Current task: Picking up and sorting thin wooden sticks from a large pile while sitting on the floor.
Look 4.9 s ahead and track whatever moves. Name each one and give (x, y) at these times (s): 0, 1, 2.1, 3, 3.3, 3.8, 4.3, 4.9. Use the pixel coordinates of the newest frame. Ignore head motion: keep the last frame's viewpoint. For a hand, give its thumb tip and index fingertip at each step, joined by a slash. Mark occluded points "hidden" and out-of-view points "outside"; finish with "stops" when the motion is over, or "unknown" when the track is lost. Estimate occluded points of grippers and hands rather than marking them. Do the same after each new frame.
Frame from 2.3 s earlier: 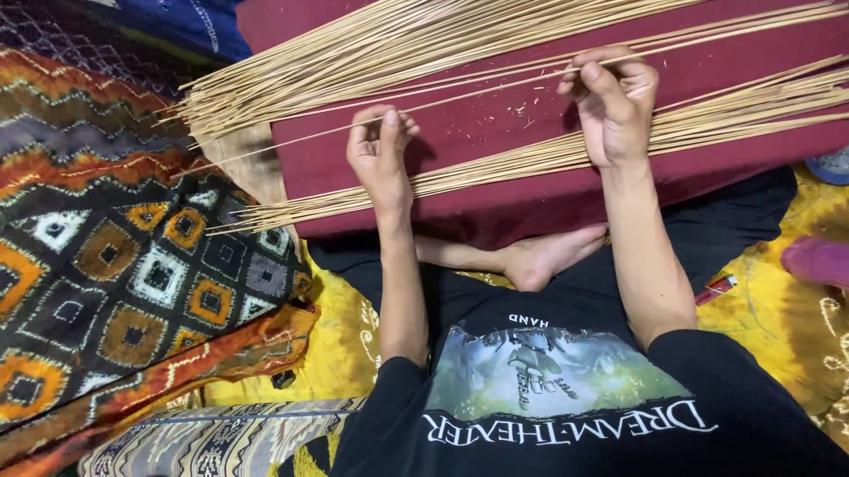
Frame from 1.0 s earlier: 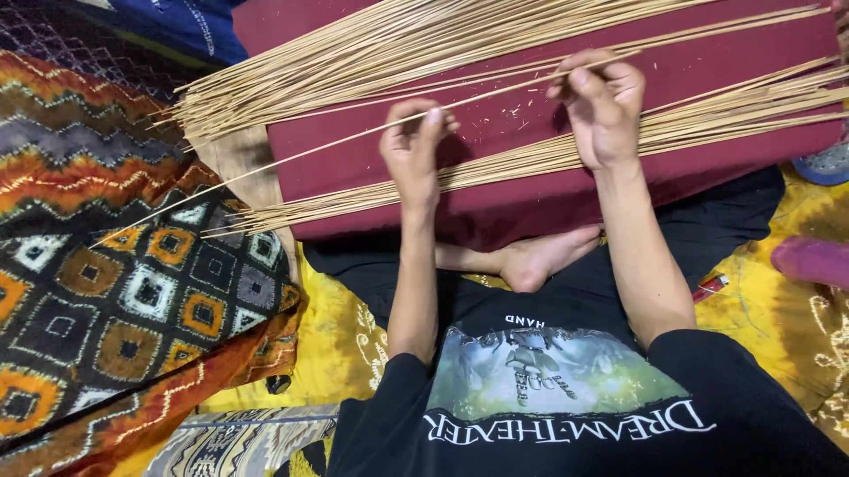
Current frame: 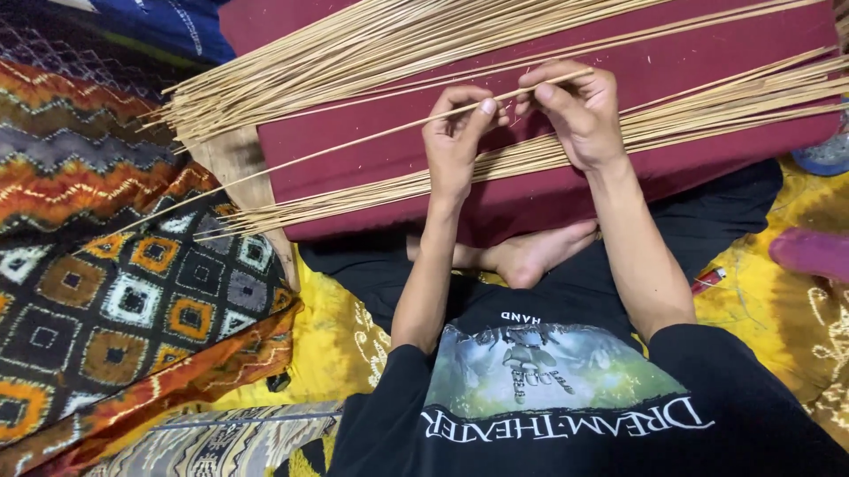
thin wooden stick: (338, 147) (340, 147) (369, 146) (406, 127) (442, 109) (474, 95) (518, 78) (550, 70)
left hand: (490, 106)/(488, 96) (502, 106)/(501, 94) (493, 102)/(490, 88) (498, 107)/(497, 93) (483, 102)/(482, 86) (478, 95)/(478, 87) (483, 91)/(482, 80) (488, 92)/(486, 82)
right hand: (538, 94)/(529, 80) (552, 73)/(529, 83) (566, 69)/(562, 60) (539, 92)/(538, 78) (596, 54)/(596, 43) (586, 49)/(583, 42) (581, 55)/(574, 46) (555, 68)/(549, 60)

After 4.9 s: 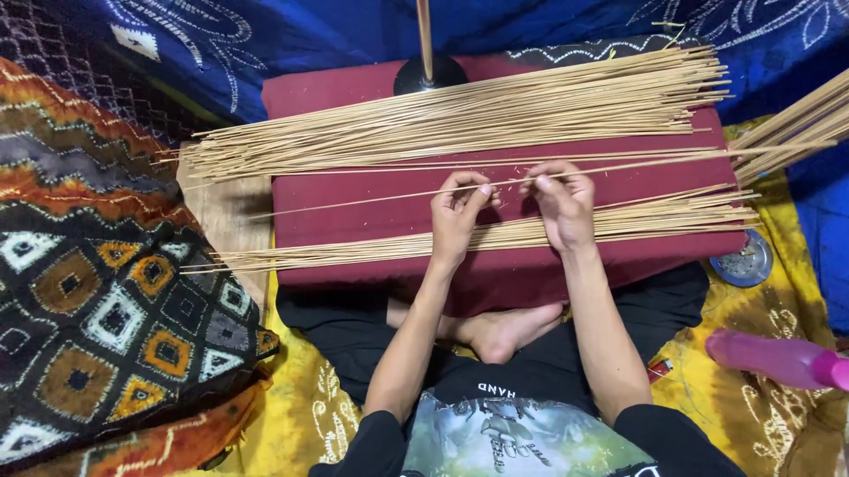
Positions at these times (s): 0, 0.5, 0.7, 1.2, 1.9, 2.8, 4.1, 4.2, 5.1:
thin wooden stick: (537, 178) (550, 181) (562, 172) (582, 170) (573, 169) (557, 178) (525, 182) (512, 180) (410, 190)
left hand: (488, 186)/(486, 179) (492, 189)/(491, 181) (483, 186)/(481, 179) (453, 181)/(450, 176) (345, 182)/(340, 179) (325, 190)/(320, 187) (370, 186)/(372, 182) (336, 192)/(336, 188) (419, 188)/(418, 184)
right hand: (540, 177)/(536, 170) (528, 185)/(524, 178) (565, 171)/(559, 166) (559, 170)/(555, 166) (556, 169)/(551, 165) (532, 181)/(528, 176) (569, 182)/(565, 174) (618, 181)/(623, 171) (614, 175)/(612, 170)

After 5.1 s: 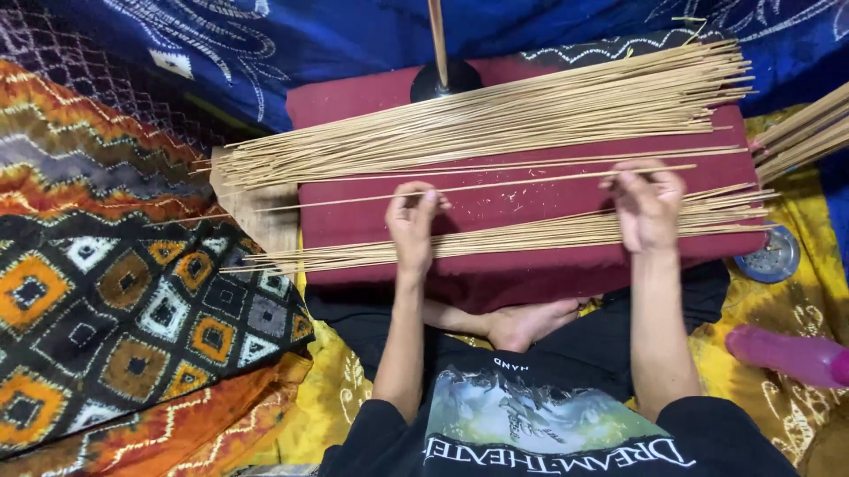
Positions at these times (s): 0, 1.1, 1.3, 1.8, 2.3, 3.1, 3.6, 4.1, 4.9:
thin wooden stick: (424, 192) (329, 225) (393, 220) (516, 213) (542, 229) hidden hidden hidden hidden
thin wooden stick: (520, 166) (520, 166) (520, 166) (520, 166) (520, 166) (520, 166) (526, 159) (426, 158) (374, 180)
left hand: (432, 190)/(431, 186) (447, 202)/(444, 193) (476, 216)/(473, 205) (341, 228)/(339, 225) (292, 247)/(313, 265) (454, 244)/(445, 222) (479, 212)/(480, 201) (473, 163)/(477, 155) (464, 184)/(467, 176)
right hand: (626, 173)/(625, 167) (651, 176)/(655, 170) (583, 209)/(579, 183) (739, 193)/(746, 179) (777, 186)/(771, 185) (609, 205)/(609, 191) (599, 159)/(599, 156) (538, 164)/(542, 162) (553, 178)/(555, 166)

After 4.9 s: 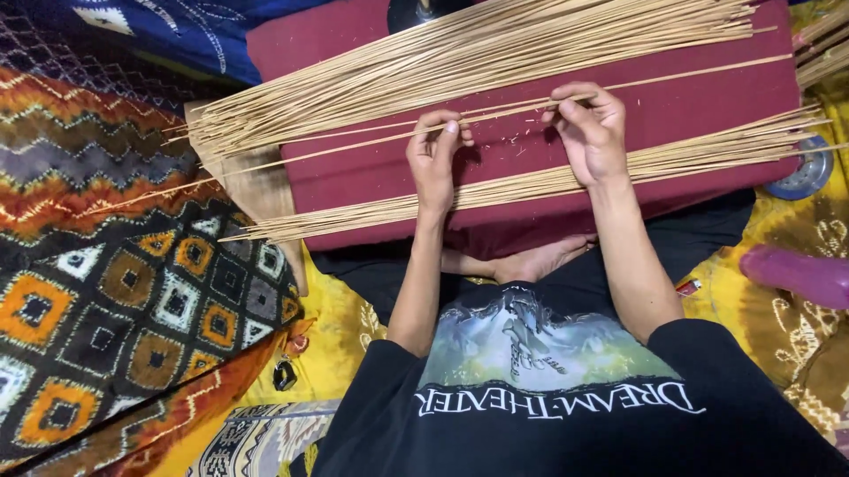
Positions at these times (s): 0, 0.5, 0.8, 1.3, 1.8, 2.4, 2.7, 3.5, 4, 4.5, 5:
thin wooden stick: (338, 148) (351, 154) (350, 155) (356, 154) (368, 151) (393, 144) (413, 140) (422, 136) (449, 132) (467, 128) (485, 122)
right hand: (563, 107)/(565, 92) (573, 103)/(563, 90) (581, 98)/(562, 89) (571, 105)/(567, 96) (591, 93)/(586, 89) (587, 97)/(582, 89) (595, 91)/(597, 82) (561, 111)/(560, 100) (583, 97)/(582, 91) (572, 105)/(573, 96) (587, 97)/(590, 89)

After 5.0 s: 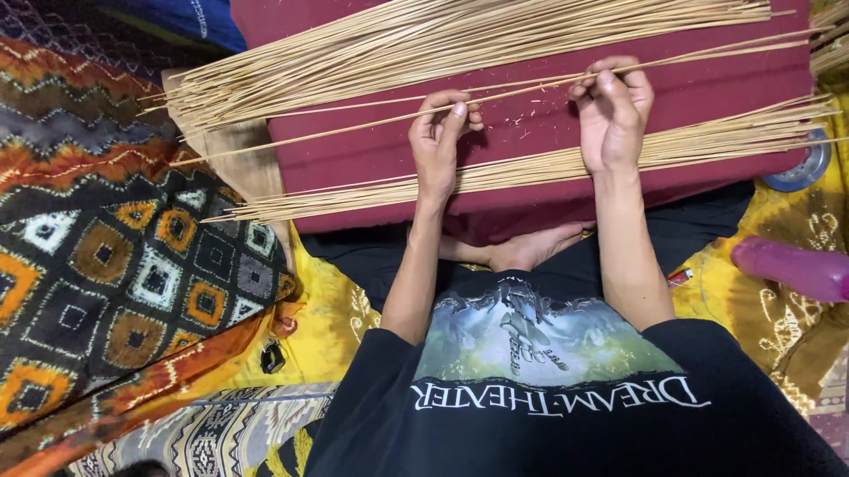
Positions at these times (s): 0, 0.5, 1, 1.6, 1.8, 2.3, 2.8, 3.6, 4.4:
thin wooden stick: (497, 95) (492, 100) (531, 90) (557, 87) (560, 85) (585, 79) (593, 80) (620, 79) (676, 73)
right hand: (601, 75)/(604, 67) (576, 92)/(580, 78) (590, 81)/(594, 70) (588, 84)/(590, 71) (596, 80)/(596, 70) (590, 83)/(591, 70) (602, 78)/(599, 73) (587, 88)/(590, 75) (591, 88)/(597, 77)

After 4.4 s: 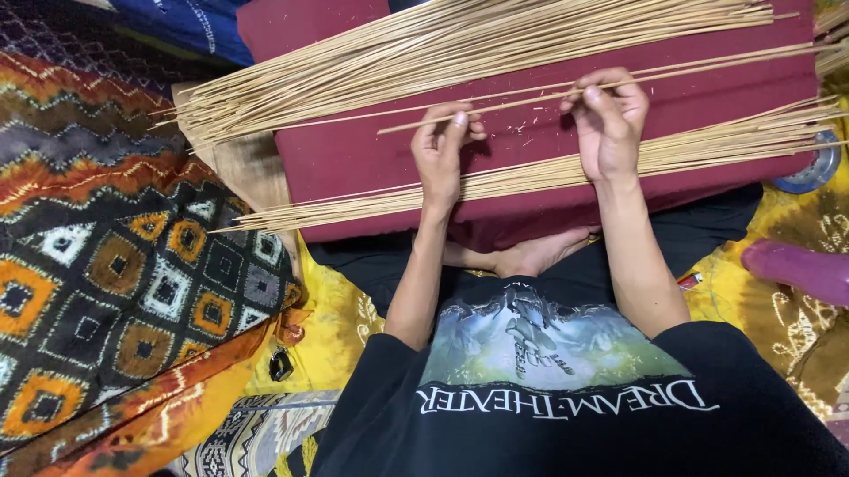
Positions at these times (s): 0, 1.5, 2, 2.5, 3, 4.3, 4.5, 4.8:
thin wooden stick: (670, 74) (662, 80) (627, 85) (587, 87) (558, 93) (548, 107) (542, 109) (535, 111)
left hand: (462, 118)/(467, 105) (464, 119)/(462, 107) (461, 121)/(459, 109) (450, 118)/(447, 107) (458, 117)/(456, 107) (474, 122)/(468, 106) stops
right hand: (587, 91)/(592, 80) (578, 100)/(579, 86) (590, 94)/(588, 86) (614, 83)/(608, 79) (605, 88)/(601, 78) (562, 114)/(558, 99) (560, 114)/(556, 101) (555, 117)/(550, 103)

